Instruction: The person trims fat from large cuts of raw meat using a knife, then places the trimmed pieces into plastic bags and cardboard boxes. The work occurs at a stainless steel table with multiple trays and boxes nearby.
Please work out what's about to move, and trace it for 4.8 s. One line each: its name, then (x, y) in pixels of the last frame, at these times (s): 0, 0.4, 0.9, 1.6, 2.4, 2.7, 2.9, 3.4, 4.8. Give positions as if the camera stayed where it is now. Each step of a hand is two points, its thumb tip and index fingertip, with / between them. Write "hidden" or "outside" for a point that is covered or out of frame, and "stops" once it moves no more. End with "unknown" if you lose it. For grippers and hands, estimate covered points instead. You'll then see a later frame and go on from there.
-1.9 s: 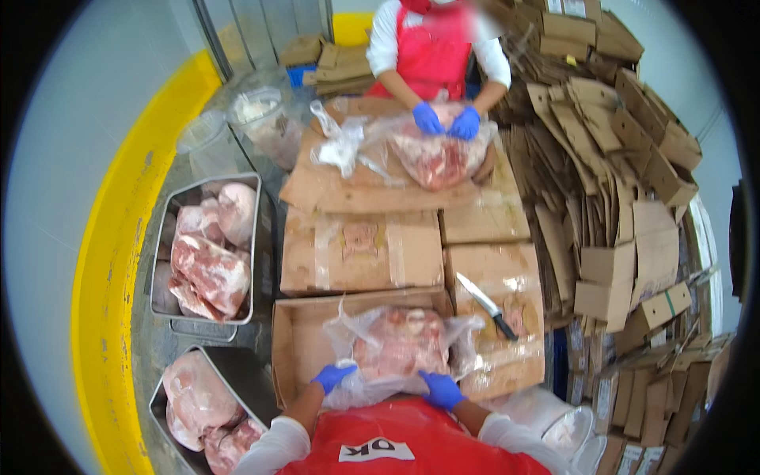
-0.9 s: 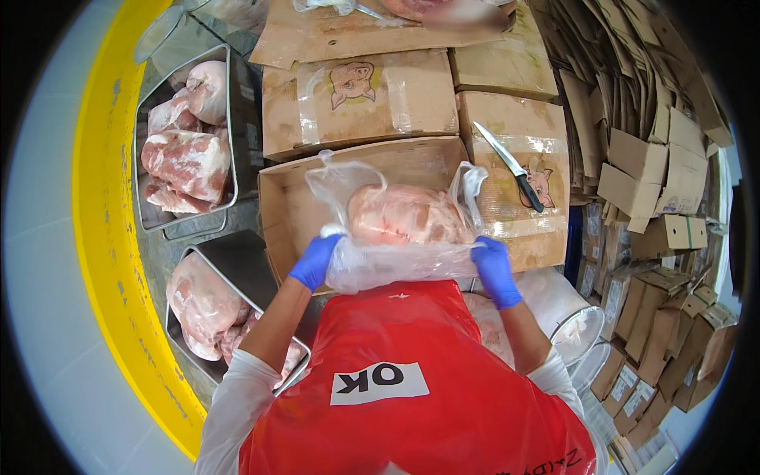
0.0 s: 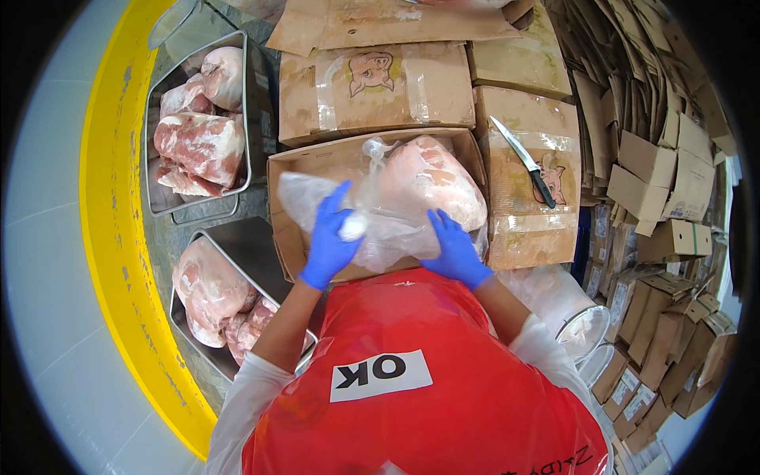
large raw pork leg: (430, 185) (430, 185) (430, 185) (415, 205) (439, 181) (430, 195) stops
clear plastic meat bag: (374, 226) (398, 243) (393, 245) (365, 267) (303, 255) (303, 249) (311, 244) (315, 261) (405, 236)
left hand: (364, 227)/(355, 207) (374, 221)/(353, 207) (364, 237)/(326, 209) (332, 244)/(334, 238) (193, 261)/(194, 255) (188, 261)/(195, 255) (196, 272)/(204, 266) (207, 295)/(205, 296) (402, 173)/(395, 154)
right hand: (425, 258)/(430, 215) (409, 262)/(413, 250) (422, 273)/(439, 261) (438, 281)/(439, 278) (417, 240)/(418, 204) (409, 248)/(408, 242) (411, 249)/(412, 244) (421, 265)/(425, 262) (452, 270)/(451, 261)

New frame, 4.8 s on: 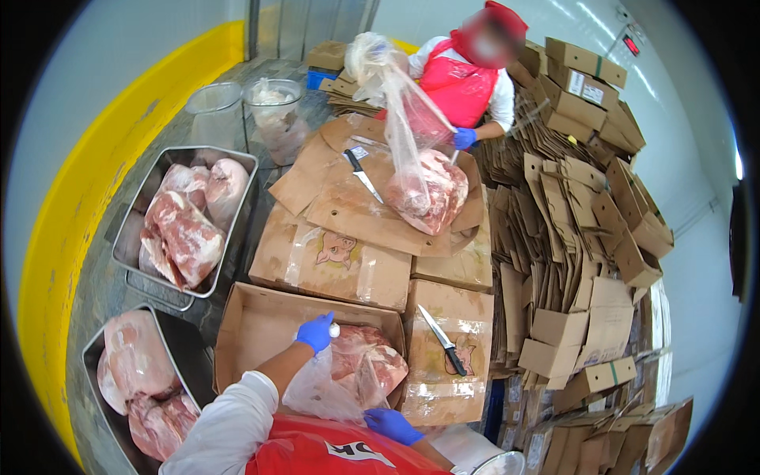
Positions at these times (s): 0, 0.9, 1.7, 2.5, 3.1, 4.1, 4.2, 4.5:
large raw pork leg: (367, 361) (367, 361) (367, 361) (348, 352) stops
left hand: (337, 336)/(334, 319) (305, 333)/(299, 334) (261, 364)/(256, 363) (327, 373)/(316, 351) (277, 338)/(273, 335) (314, 378)/(302, 358) (314, 378)/(300, 361) (329, 378)/(314, 373)
right hand: (366, 419)/(366, 413) (365, 419)/(366, 416) (392, 388)/(396, 387) (369, 376)/(377, 359) (403, 354)/(409, 359) (353, 412)/(349, 402) (360, 421)/(355, 411) (357, 378)/(364, 366)

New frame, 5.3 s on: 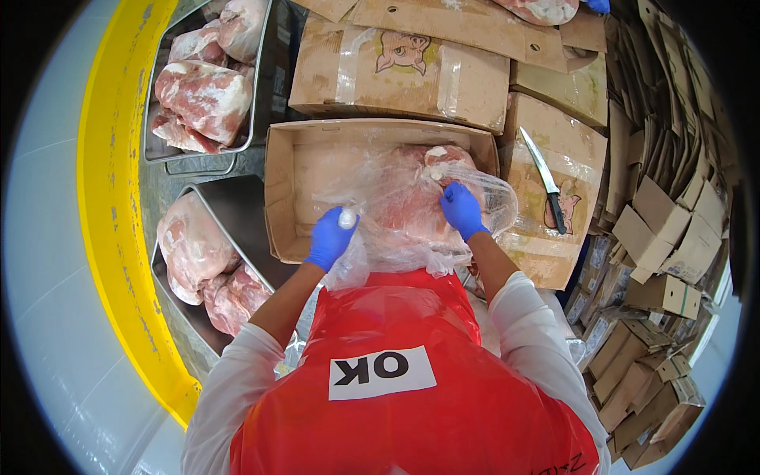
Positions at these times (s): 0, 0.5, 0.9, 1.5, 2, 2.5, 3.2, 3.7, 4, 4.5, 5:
large raw pork leg: (423, 194) (423, 194) (423, 194) (423, 194) (423, 194) (423, 194) (411, 218) (450, 173) stops
clear plastic meat bag: (401, 233) (408, 237) (407, 239) (411, 244) (418, 258) (411, 256) (377, 259) (414, 243) (411, 223) (416, 231) (403, 228)
left hand: (358, 220)/(345, 208) (375, 239)/(359, 222) (374, 249)/(363, 244) (382, 235)/(370, 233) (390, 252)/(374, 253) (389, 246)/(380, 248) (342, 236)/(346, 240) (366, 253)/(363, 256) (357, 198)/(368, 193) (396, 199)/(394, 200) (389, 242)/(386, 248)
right hand: (443, 197)/(447, 195) (452, 210)/(454, 206) (484, 182)/(487, 184) (476, 228)/(480, 242) (476, 257)/(479, 257) (466, 244)/(465, 244) (470, 269)/(466, 272) (496, 246)/(493, 247) (501, 232)/(494, 231) (495, 232)/(498, 236) (463, 233)/(460, 228)

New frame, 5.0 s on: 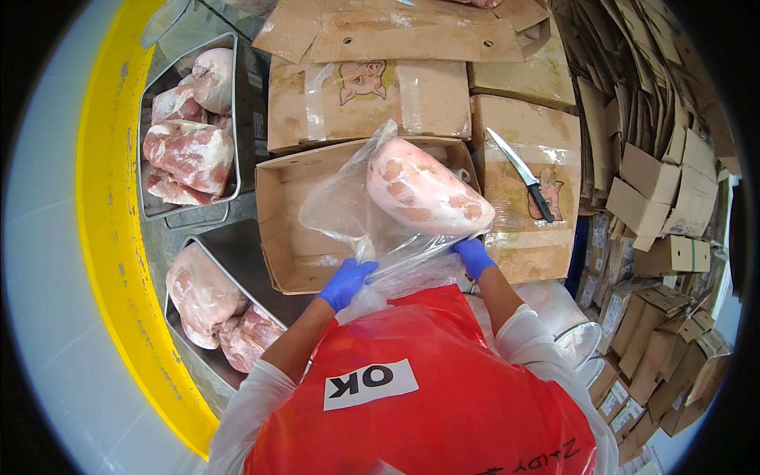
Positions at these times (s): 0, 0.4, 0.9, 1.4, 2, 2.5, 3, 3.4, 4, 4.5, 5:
large raw pork leg: (426, 189) (400, 222) (442, 200) (442, 200) (442, 200) (442, 200) (442, 200) (442, 200) (442, 200) (418, 207) (393, 205)
clear plastic meat bag: (392, 247) (372, 282) (329, 287) (308, 263) (358, 266) (404, 230) (399, 250) (393, 242) (418, 236) (402, 262) (374, 260)
left hand: (379, 263)/(378, 269) (349, 278)/(351, 273) (253, 314)/(240, 272) (276, 316)/(256, 258) (328, 268)/(310, 236) (397, 205)/(405, 185) (390, 257)/(385, 252) (362, 217)/(338, 199) (408, 173)/(393, 178) (381, 228)/(382, 238) (411, 269)/(408, 270)
right hand: (453, 241)/(449, 236) (431, 278)/(428, 281) (441, 327)/(438, 329) (361, 259)/(355, 235) (441, 268)/(434, 260) (454, 288)/(452, 276) (458, 277)/(459, 268) (457, 280)/(456, 275) (455, 290)/(452, 285) (467, 284)/(462, 273) (393, 224)/(398, 227)

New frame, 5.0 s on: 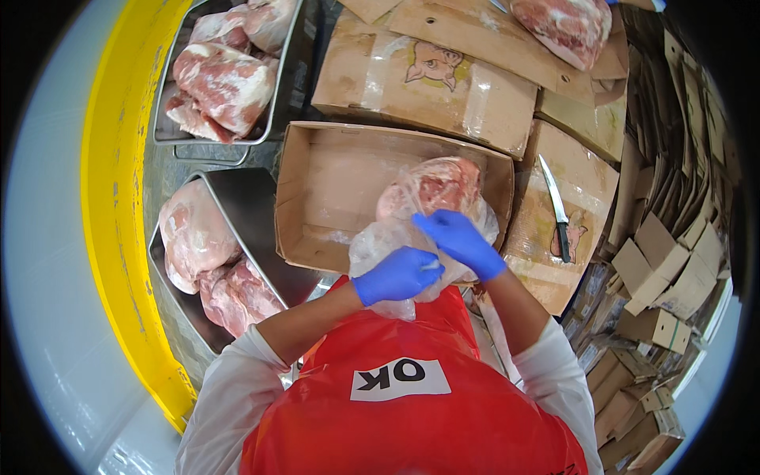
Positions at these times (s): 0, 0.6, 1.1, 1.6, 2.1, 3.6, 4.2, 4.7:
large raw pork leg: (435, 202) (447, 216) (419, 218) (429, 220) (429, 209) (436, 204) (441, 208) (447, 215)
clear plastic meat bag: (400, 253) (390, 234) (401, 259) (405, 262) (403, 253) (415, 241) (409, 242) (408, 249)
left hand: (436, 273)/(431, 272) (415, 252)/(427, 236) (379, 270)/(379, 261) (379, 276)/(380, 268) (368, 241)/(357, 233) (380, 203)/(379, 204) (391, 193)/(388, 197) (379, 219)/(382, 228)
right hand: (431, 222)/(432, 226) (436, 266)/(431, 257) (408, 271)/(406, 268) (425, 284)/(418, 275) (425, 274)/(426, 267) (428, 229)/(422, 223) (424, 247)/(423, 243) (426, 258)/(427, 255)

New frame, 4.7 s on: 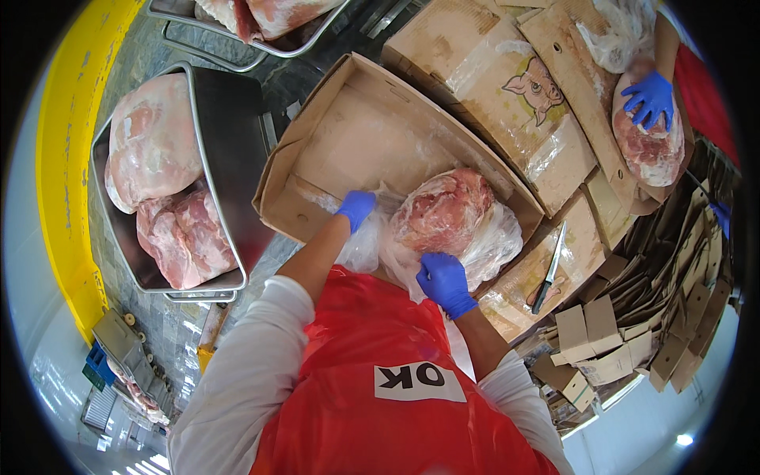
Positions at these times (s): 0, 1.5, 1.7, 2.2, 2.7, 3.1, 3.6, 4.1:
clear plastic meat bag: (401, 247) (385, 305) (400, 303) (396, 277) (398, 240) (453, 230) (433, 199) (441, 206)
left hand: (376, 196)/(374, 206) (419, 372)/(395, 361) (393, 338)/(406, 278) (372, 286)/(374, 267) (416, 232)/(422, 239) (491, 165)/(483, 180) (334, 204)/(328, 197) (382, 256)/(359, 253)
right hand: (424, 270)/(426, 267) (391, 318)/(399, 290) (387, 323)/(396, 311) (410, 307)/(464, 284) (422, 279)/(430, 273) (501, 278)/(497, 272) (442, 273)/(432, 277) (460, 253)/(448, 258)

